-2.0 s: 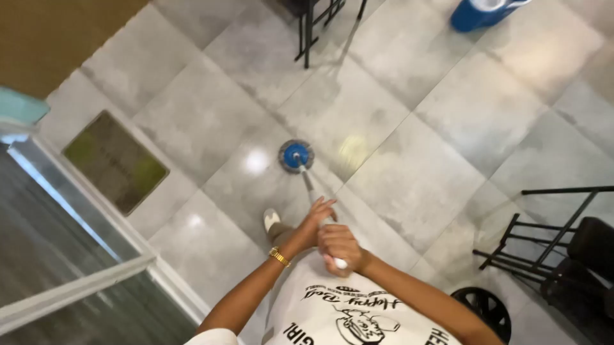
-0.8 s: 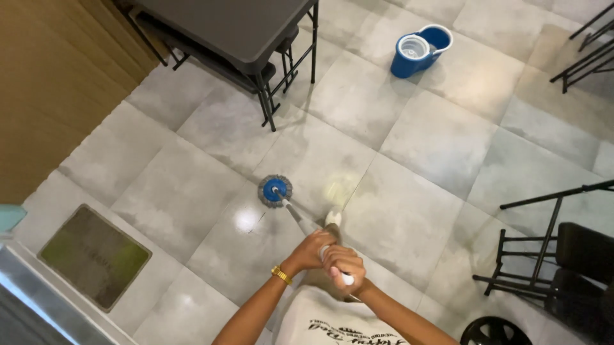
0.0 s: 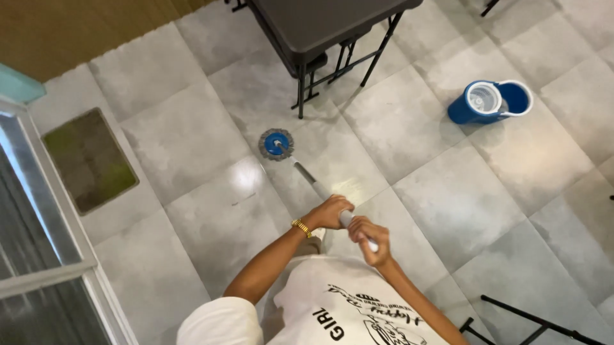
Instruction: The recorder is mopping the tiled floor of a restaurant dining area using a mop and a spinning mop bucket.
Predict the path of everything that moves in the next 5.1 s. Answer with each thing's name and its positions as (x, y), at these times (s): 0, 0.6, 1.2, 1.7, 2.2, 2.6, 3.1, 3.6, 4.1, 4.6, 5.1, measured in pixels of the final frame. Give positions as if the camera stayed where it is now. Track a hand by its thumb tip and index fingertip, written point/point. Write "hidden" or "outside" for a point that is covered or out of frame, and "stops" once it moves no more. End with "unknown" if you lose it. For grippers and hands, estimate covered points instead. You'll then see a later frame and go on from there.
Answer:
spin mop with round blue head and grey handle: (306, 174) (284, 178) (238, 185) (279, 176) (262, 167) (256, 140) (296, 153) (313, 144) (231, 162) (270, 181) (240, 193)
left hand: (346, 228)/(351, 216) (346, 193)/(341, 186) (295, 208)/(285, 203) (333, 192)/(333, 189) (295, 200)/(300, 192) (299, 186)/(277, 168) (360, 187)/(350, 168) (371, 146)/(368, 136) (271, 188)/(267, 178) (337, 187)/(335, 175) (285, 223)/(288, 224)
right hand: (359, 233)/(353, 244) (344, 184)/(352, 194) (292, 202)/(299, 204) (338, 187)/(345, 193) (297, 211)/(304, 213) (285, 175)/(289, 175) (372, 180)/(372, 190) (406, 110)/(410, 119) (278, 171)/(281, 180) (330, 164)/(335, 177) (288, 257)/(290, 252)

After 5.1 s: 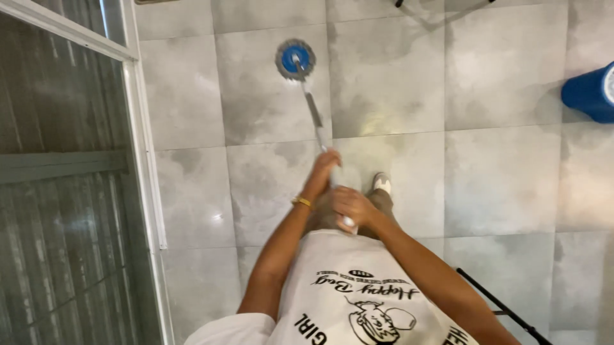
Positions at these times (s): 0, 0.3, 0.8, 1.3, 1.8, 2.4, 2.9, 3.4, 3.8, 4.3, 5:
spin mop with round blue head and grey handle: (314, 111) (343, 115) (382, 97) (426, 163) (431, 110) (447, 185) (398, 118) (435, 165) (461, 113) (524, 141) (561, 145)
left hand: (338, 164)/(340, 167) (339, 175)/(350, 167) (390, 189)/(378, 154) (429, 216)/(451, 198) (404, 187)/(417, 152) (486, 260)/(480, 255) (402, 185)/(400, 182) (443, 243)/(441, 235) (409, 197)/(434, 167) (457, 201)/(497, 185) (479, 193)/(493, 192)
right hand: (332, 214)/(335, 209) (338, 217)/(339, 217) (388, 162)/(387, 163) (447, 259)/(446, 266) (417, 189)/(418, 188) (538, 311)/(517, 304) (406, 209)/(403, 213) (455, 282)/(446, 279) (418, 198)/(420, 196) (474, 212)/(465, 214) (509, 221)/(502, 221)

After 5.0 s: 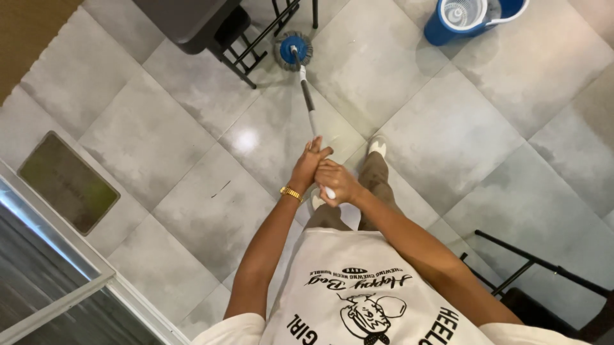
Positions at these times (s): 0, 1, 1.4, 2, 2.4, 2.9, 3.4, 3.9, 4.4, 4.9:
spin mop with round blue head and grey handle: (308, 98) (422, 65) (397, 11) outside outside outside outside outside outside outside
left hand: (327, 161)/(333, 152) (444, 136)/(450, 129) (430, 96)/(428, 83) (438, 24)/(440, 11) outside outside outside outside outside outside
right hand: (317, 186)/(319, 187) (487, 151)/(477, 159) (474, 89)/(460, 98) outside outside outside outside outside outside outside

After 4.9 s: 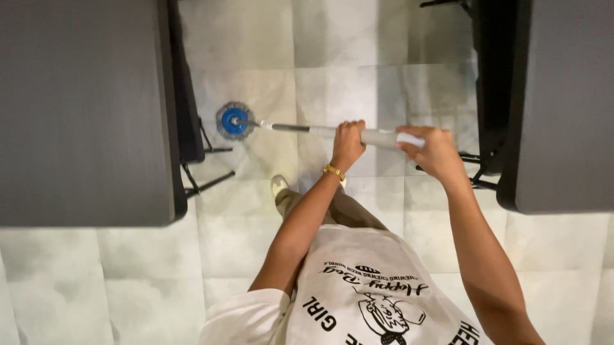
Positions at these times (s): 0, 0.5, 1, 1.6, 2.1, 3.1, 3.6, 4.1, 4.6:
spin mop with round blue head and grey handle: (294, 128) (221, 122) (280, 115) (293, 63) (260, 51) (235, 62) (283, 40) (222, 17) outside
left hand: (361, 142)/(362, 134) (274, 153)/(267, 131) (349, 142)/(355, 127) (335, 99)/(336, 83) (307, 89)/(297, 73) (286, 99)/(264, 80) (311, 118)/(298, 105) (260, 57)/(247, 39) (251, 60)/(230, 27)
right hand: (402, 148)/(396, 132) (292, 149)/(273, 138) (371, 146)/(363, 125) (360, 107)/(347, 90) (327, 84)/(312, 71) (276, 99)/(266, 95) (377, 73)/(373, 55) (267, 68)/(260, 59) (304, 33)/(289, 18)

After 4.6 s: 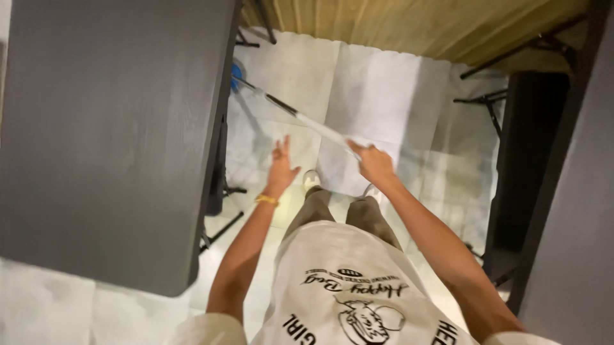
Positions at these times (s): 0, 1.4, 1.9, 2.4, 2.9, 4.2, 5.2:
spin mop with round blue head and grey handle: (284, 106) (381, 212) (364, 167) (348, 86) (373, 102) (397, 73) (408, 99)
left hand: (301, 169)/(287, 137) (424, 291)/(421, 280) (377, 228)/(370, 222) (344, 148)/(346, 146) (358, 169)/(352, 171) (356, 138)/(363, 133) (335, 140)/(364, 124)
right hand: (363, 161)/(349, 144) (425, 318)/(431, 292) (341, 246)/(342, 238) (321, 172)/(326, 169) (335, 177)/(336, 183) (338, 148)/(342, 150) (342, 133)/(343, 147)

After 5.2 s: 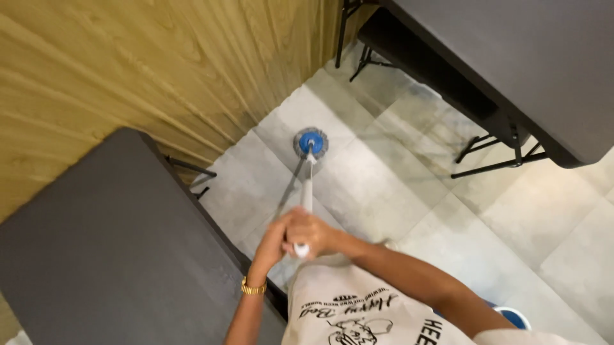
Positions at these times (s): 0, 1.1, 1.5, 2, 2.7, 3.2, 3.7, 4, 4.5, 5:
spin mop with round blue head and grey handle: (309, 175) (340, 48) (365, 47) (373, 53) (377, 78) (380, 73) (378, 72) (397, 76) (431, 97) (432, 103)
left hand: (293, 236)/(301, 209) (348, 98)/(341, 96) (347, 87)/(347, 87) (377, 96)/(376, 93) (367, 128)/(361, 120) (346, 126)/(340, 105) (351, 129)/(352, 107) (374, 119)/(367, 102) (417, 154)/(416, 132) (388, 159)/(400, 135)
right hand: (283, 244)/(294, 248) (324, 98)/(320, 111) (346, 78)/(336, 98) (349, 114)/(348, 123) (353, 149)/(342, 152) (333, 133)/(337, 133) (331, 137)/(334, 131) (337, 133)/(347, 133) (396, 143)/(403, 143) (402, 181)/(398, 175)

